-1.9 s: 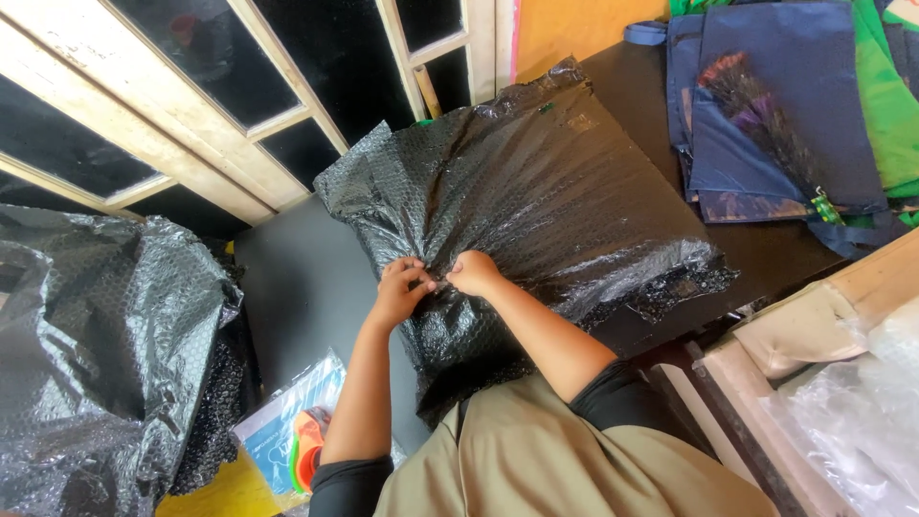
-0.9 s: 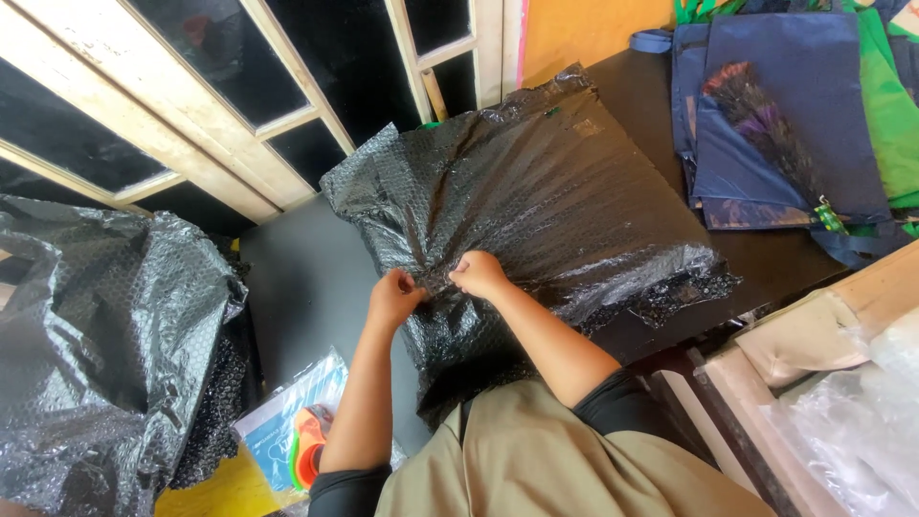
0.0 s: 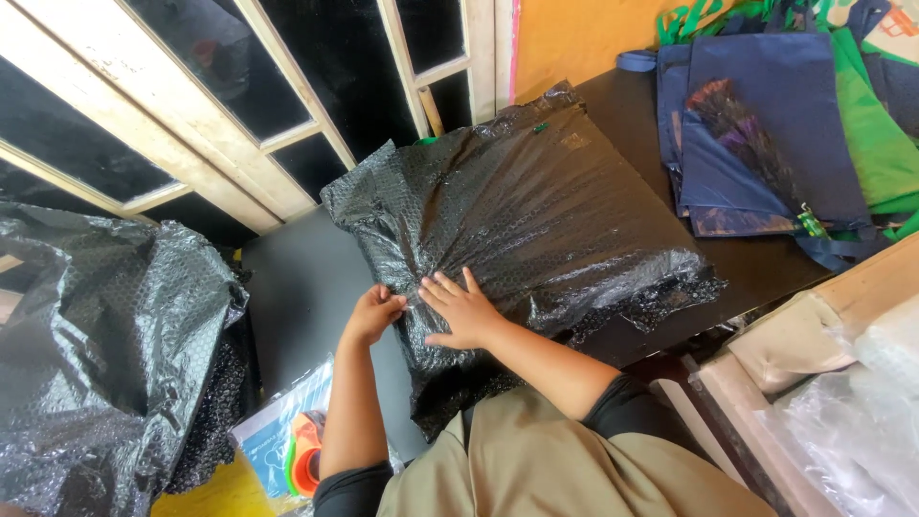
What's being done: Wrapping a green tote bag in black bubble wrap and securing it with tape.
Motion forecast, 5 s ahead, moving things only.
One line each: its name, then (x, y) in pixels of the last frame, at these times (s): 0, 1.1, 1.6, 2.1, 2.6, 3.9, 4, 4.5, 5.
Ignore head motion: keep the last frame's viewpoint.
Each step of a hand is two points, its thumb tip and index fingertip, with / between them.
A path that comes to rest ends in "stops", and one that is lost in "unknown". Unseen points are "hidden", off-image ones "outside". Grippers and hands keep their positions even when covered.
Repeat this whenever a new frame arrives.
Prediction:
black bubble-wrapped package: (510, 244) (518, 231) (513, 231) (509, 218) (523, 221) (518, 232) stops
orange tape dispenser: (304, 455) (304, 455) (304, 455) (304, 455) (304, 455) (310, 441) (310, 442) (312, 449) (431, 390)
clear tape strip: (419, 297) (426, 277) stops
left hand: (405, 299)/(388, 298) (457, 348)/(412, 317) (449, 377)/(416, 369) (431, 363)/(412, 363) (519, 364)/(517, 341) (358, 435)/(294, 443) (365, 437)/(295, 449) (350, 439)/(295, 459) (442, 427)/(398, 380)
right hand: (424, 338)/(421, 291) (519, 325)/(502, 307) (666, 256)/(676, 212) (657, 250)/(671, 220) (575, 347)/(554, 333) (553, 362)/(539, 356) (545, 364)/(538, 368) (516, 380)/(517, 388) (477, 341)/(483, 335)

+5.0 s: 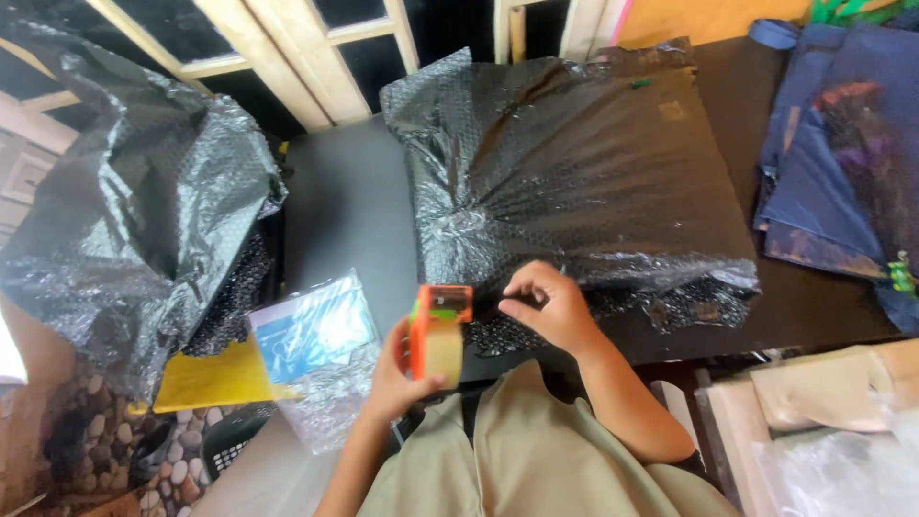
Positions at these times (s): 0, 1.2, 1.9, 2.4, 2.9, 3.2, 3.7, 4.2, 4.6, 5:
orange tape dispenser: (439, 333) (634, 382) (638, 403) (657, 411) (678, 429) (691, 439) (685, 437) (652, 415) (649, 422) (641, 419)
clear tape strip: hidden hidden hidden (870, 421) (803, 401) (753, 410) (754, 428) (800, 400) (792, 380) (803, 384)
left hand: (443, 376)/(411, 317) (654, 414)/(633, 419) (658, 441)/(643, 445) (679, 471)/(645, 463) (687, 471)/(651, 477) (714, 493)/(679, 494) (710, 492)/(663, 478) (677, 472)/(642, 465) (672, 472)/(633, 476) (661, 469)/(620, 473)
right hand: (501, 305)/(509, 301) (651, 354)/(663, 367) (684, 383)/(696, 388) (759, 365)/(772, 366) (728, 350)/(753, 355) (685, 366)/(713, 372) (686, 384)/(709, 398) (731, 366)/(743, 367) (727, 351)/(742, 349) (736, 347)/(772, 346)

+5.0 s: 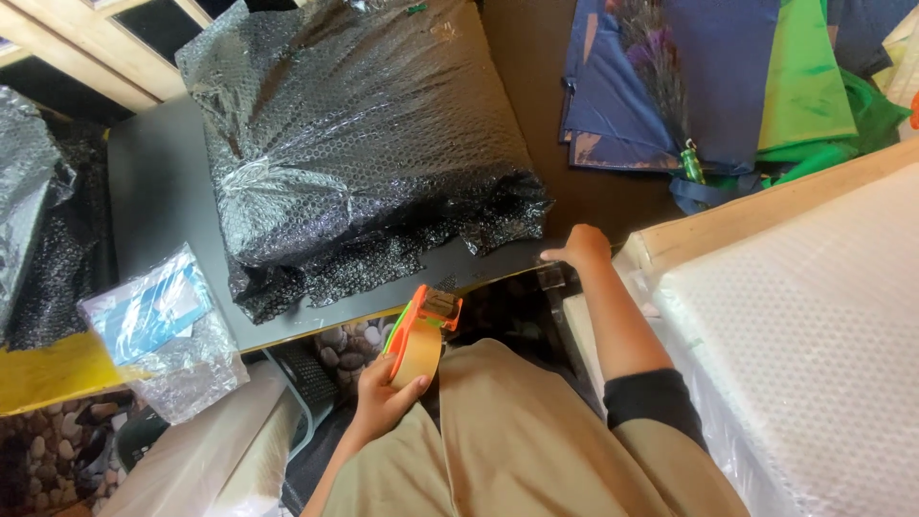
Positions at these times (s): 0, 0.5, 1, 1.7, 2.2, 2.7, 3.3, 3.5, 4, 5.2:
orange tape dispenser: (421, 335) (437, 324) (441, 329) (453, 338) (467, 343) (474, 353) (459, 339) (448, 335) (422, 335) (312, 326)
clear tape strip: hidden hidden hidden hidden (510, 297) (506, 325) (519, 287) (521, 282) hidden (475, 287)
left hand: (426, 375)/(391, 385) (448, 370)/(416, 372) (463, 367)/(421, 374) (469, 383)/(441, 377) (463, 383)/(443, 384) (476, 386)/(441, 389) (462, 387)/(434, 390) (449, 375)/(419, 384) (425, 373)/(411, 376) (323, 370)/(294, 368)
right hand: (542, 259)/(574, 252) (468, 298)/(468, 276) (470, 296)/(478, 304) (486, 304)/(502, 309) (522, 266)/(539, 271) (495, 311)/(508, 316) (511, 274)/(522, 272) (511, 273)/(518, 267) (500, 262)/(508, 260) (340, 303)/(337, 286)

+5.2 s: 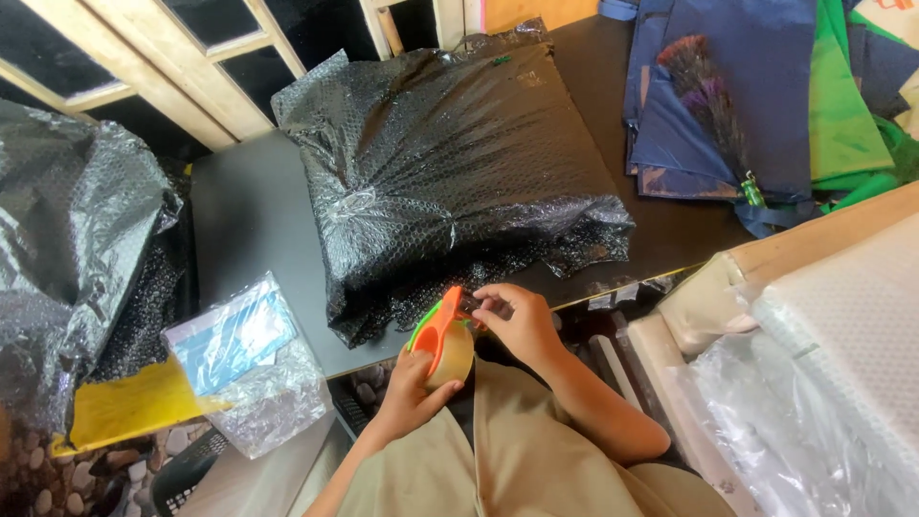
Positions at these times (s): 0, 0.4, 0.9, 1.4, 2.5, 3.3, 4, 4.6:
orange tape dispenser: (445, 339) (445, 334) (461, 328) (471, 328) (474, 355) (494, 344) (473, 340) (464, 340)
clear tape strip: hidden hidden hidden hidden (507, 328) (565, 322) (576, 311) (580, 302)
left hand: (460, 381)/(429, 381) (461, 374)/(428, 375) (475, 363)/(439, 366) (477, 361)/(465, 358) (470, 389)/(441, 391) (493, 384)/(469, 381) (479, 374)/(451, 386) (464, 375)/(441, 381)
right hand: (477, 315)/(475, 298) (479, 312)/(480, 315) (482, 321)/(493, 320) (500, 305)/(515, 308) (499, 309)/(502, 313) (571, 306)/(573, 298) (564, 297)/(566, 295) (570, 275)/(565, 253)

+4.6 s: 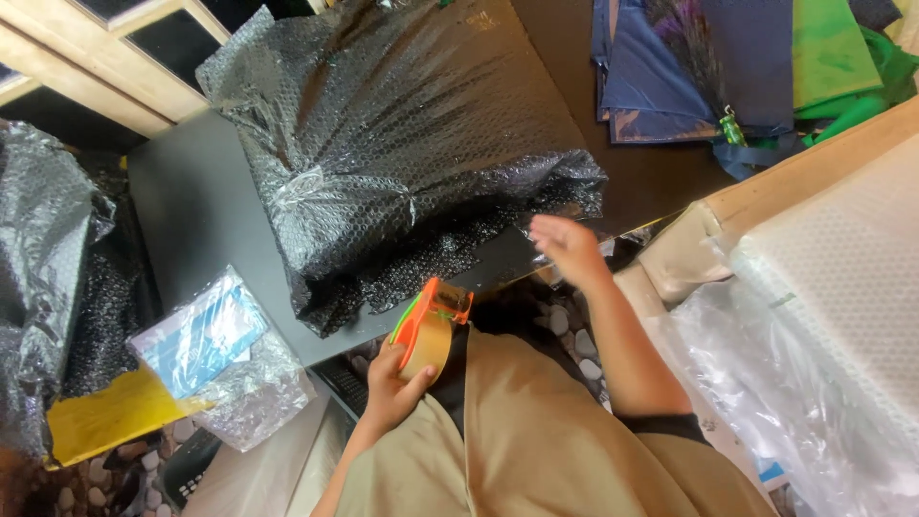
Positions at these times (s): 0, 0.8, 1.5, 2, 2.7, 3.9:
orange tape dispenser: (429, 327) (419, 335) (444, 319) (447, 340) (408, 371) (416, 373)
left hand: (432, 364)/(410, 372) (427, 372)/(394, 376) (456, 348)/(420, 360) (457, 380)/(431, 379) (398, 405)/(395, 408) (404, 409)/(382, 410)
right hand: (536, 245)/(531, 222) (452, 309)/(457, 311) (479, 311)/(483, 317) (483, 313)/(504, 311) (461, 277)/(468, 265) (461, 291)/(468, 290)

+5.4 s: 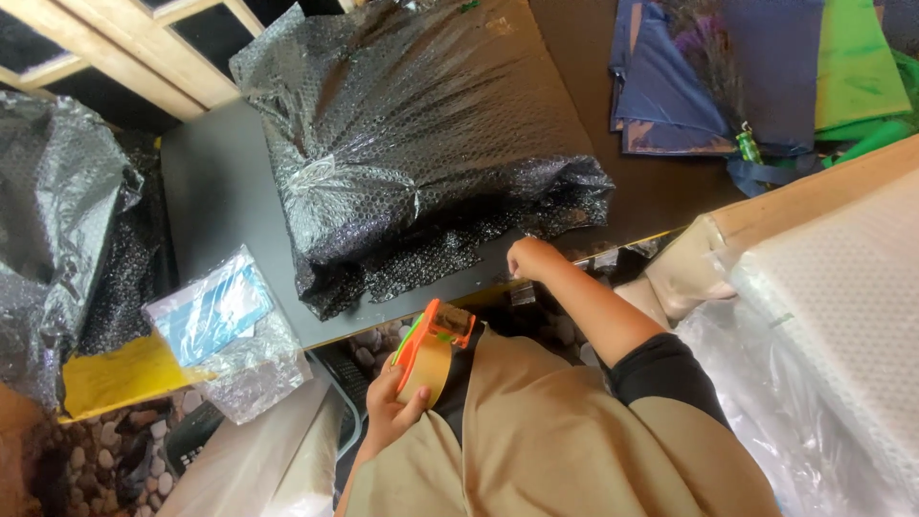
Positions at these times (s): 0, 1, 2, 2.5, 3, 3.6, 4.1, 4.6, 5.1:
orange tape dispenser: (429, 352) (396, 335) (417, 335) (433, 336) (428, 338) (415, 344) (413, 334) (423, 328) (415, 325)
clear tape strip: hidden hidden hidden hidden (465, 309) (457, 297) (457, 309) (491, 288) (494, 289)
left hand: (426, 385)/(413, 390) (394, 370)/(378, 369) (420, 361)/(388, 369) (436, 372)/(414, 369) (425, 374)/(404, 376) (407, 378)/(397, 367) (413, 370)/(380, 372) (419, 361)/(389, 367) (412, 361)/(396, 355)
right hand: (519, 275)/(514, 278) (426, 310)/(431, 294) (455, 306)/(462, 314) (460, 319)/(479, 316) (476, 293)/(495, 296) (462, 284)/(477, 282) (471, 314)/(478, 312) (489, 282)/(495, 277) (484, 268)/(494, 250)

